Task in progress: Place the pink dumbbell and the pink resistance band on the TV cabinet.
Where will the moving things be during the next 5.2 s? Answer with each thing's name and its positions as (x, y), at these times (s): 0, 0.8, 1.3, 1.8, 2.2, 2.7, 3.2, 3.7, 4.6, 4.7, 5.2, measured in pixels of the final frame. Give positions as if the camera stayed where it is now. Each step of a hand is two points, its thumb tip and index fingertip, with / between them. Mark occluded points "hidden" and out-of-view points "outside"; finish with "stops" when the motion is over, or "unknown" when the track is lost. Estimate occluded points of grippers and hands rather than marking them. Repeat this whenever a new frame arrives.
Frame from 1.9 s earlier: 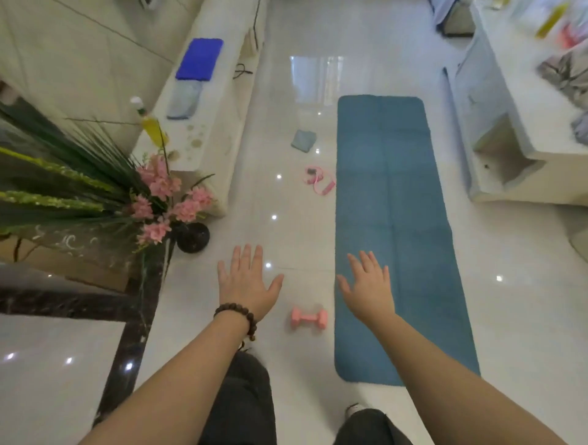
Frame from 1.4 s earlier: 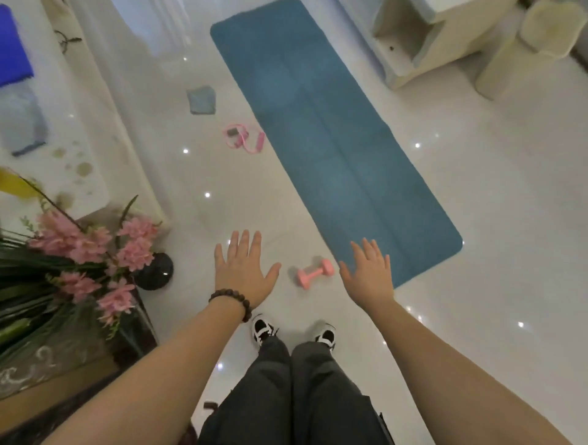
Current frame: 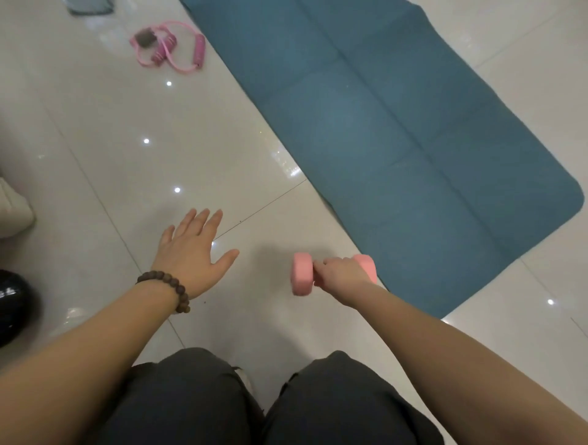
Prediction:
pink dumbbell: (333, 273) hidden hidden hidden outside outside outside outside outside hidden hidden
pink resistance band: (168, 47) (168, 47) (168, 47) (168, 47) (168, 47) (168, 47) (168, 45) (167, 51) outside outside hidden

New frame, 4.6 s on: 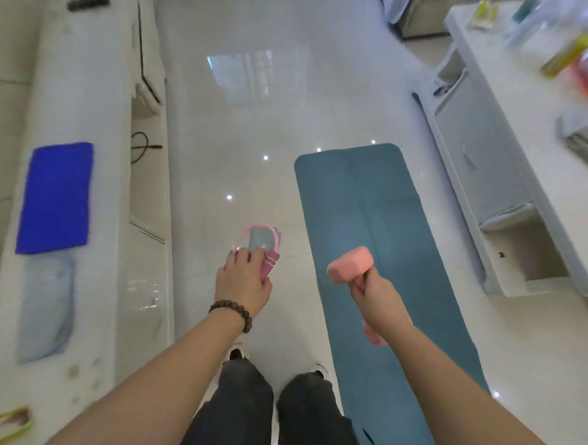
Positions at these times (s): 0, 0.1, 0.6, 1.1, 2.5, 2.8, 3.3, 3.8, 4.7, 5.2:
pink dumbbell: (364, 295) (370, 291) (317, 207) (199, 73) outside outside outside outside outside outside
pink resistance band: (263, 253) (252, 247) (182, 188) (103, 70) outside outside outside outside outside outside
left hand: (265, 276)/(263, 254) (255, 271)/(252, 248) (184, 210)/(178, 186) (93, 76)/(89, 58) outside outside outside outside outside outside
right hand: (355, 279)/(356, 285) (358, 273)/(360, 277) (296, 208)/(303, 210) (180, 67)/(185, 71) outside outside outside outside outside outside

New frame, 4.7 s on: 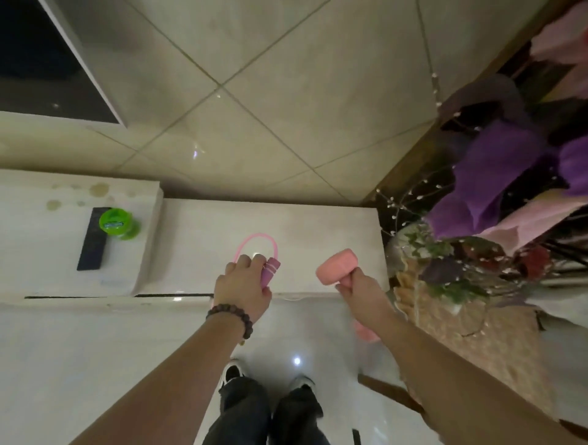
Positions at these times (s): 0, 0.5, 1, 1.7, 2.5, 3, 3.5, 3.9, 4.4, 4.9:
pink dumbbell: (354, 295) (364, 255) (363, 248) (363, 244) (361, 244) (360, 244) (367, 237) (368, 236) (367, 236) (368, 231)
pink resistance band: (262, 261) (307, 247) (319, 237) (336, 233) (346, 240) (342, 242) (340, 240) (344, 241) (346, 243) (345, 232)
left hand: (265, 285)/(263, 260) (292, 265)/(290, 250) (302, 261)/(299, 247) (317, 258)/(316, 243) (330, 276)/(336, 252) (322, 254)/(326, 241) (330, 253)/(324, 237) (331, 260)/(327, 256) (339, 271)/(341, 249) (334, 244)/(337, 226)
right hand: (339, 282)/(345, 282) (356, 244)/(359, 245) (359, 241)/(358, 240) (354, 250)/(368, 244) (353, 260)/(365, 250) (351, 262)/(366, 248) (357, 252)/(372, 240) (357, 255)/(374, 242) (358, 255)/(373, 242) (360, 250)/(373, 240)

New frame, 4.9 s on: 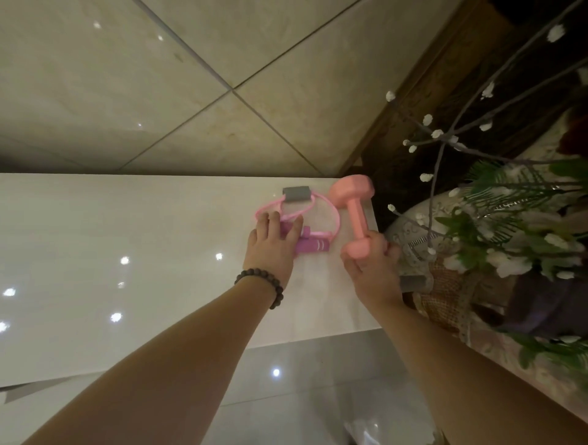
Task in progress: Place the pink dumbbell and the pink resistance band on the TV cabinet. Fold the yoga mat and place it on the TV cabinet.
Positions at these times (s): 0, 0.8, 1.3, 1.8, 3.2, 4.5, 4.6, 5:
pink resistance band: (300, 221) (286, 227) (286, 227) (286, 227) hidden hidden hidden hidden
left hand: (295, 246)/(298, 212) (292, 264)/(281, 219) (90, 298)/(60, 184) unknown
right hand: (344, 255)/(367, 234) (345, 256)/(375, 223) (267, 297)/(313, 218) unknown

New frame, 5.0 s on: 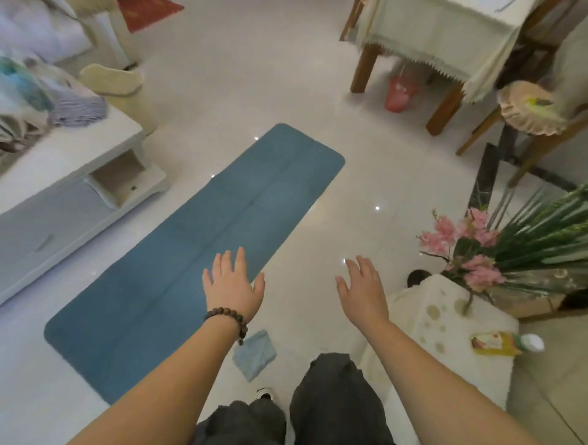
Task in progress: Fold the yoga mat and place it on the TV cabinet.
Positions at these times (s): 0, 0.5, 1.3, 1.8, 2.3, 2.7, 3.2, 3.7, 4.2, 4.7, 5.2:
blue and green yoga mat: (200, 255) (200, 255) (200, 255) (200, 255) (200, 255) (200, 255) (230, 228) (215, 221) (206, 213) (210, 217) (210, 217)
left hand: (260, 269)/(238, 246) (250, 200)/(222, 197) (230, 190)/(206, 192) (236, 223)/(219, 221) (257, 263)/(240, 255) (259, 271)/(246, 265) (237, 247)/(238, 255) (200, 215)/(198, 220) (189, 207)/(179, 201) (220, 220)/(209, 217) (206, 236)/(192, 237)
right hand: (340, 273)/(349, 258) (312, 171)/(311, 161) (272, 158)/(269, 152) (270, 193)/(266, 189) (279, 228)/(271, 223) (284, 239)/(267, 227) (280, 224)/(271, 222) (249, 189)/(244, 188) (213, 174)/(214, 173) (222, 220)/(215, 215) (240, 201)/(235, 195)

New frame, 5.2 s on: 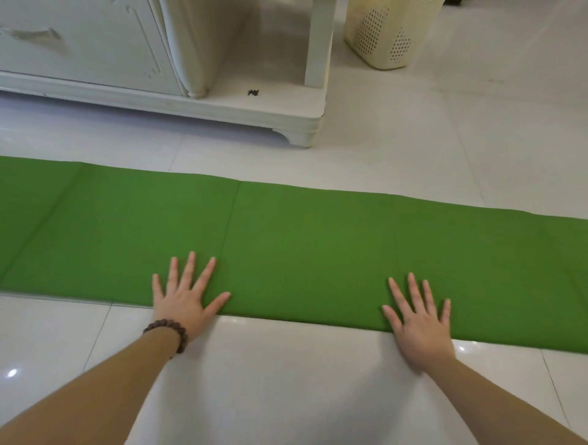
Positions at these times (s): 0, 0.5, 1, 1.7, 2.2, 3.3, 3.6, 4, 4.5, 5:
blue and green yoga mat: (311, 252) (308, 253) (305, 252) (228, 245) (219, 237) (237, 251) (239, 247) (345, 262) (422, 265) (453, 269)
left hand: (229, 291)/(213, 256) (319, 323)/(309, 284) (335, 325)/(328, 285) (179, 290)/(178, 257) outside (219, 266)/(217, 235) (330, 297)/(344, 262) (504, 343)/(502, 296) outside/(570, 294) (573, 338)/(539, 302)
right hand: (388, 303)/(394, 276) (381, 313)/(378, 285) (479, 307)/(491, 286) (193, 282)/(196, 251) (71, 272)/(89, 238) (245, 272)/(245, 245) (384, 288)/(376, 262) (504, 328)/(493, 309) outside outside

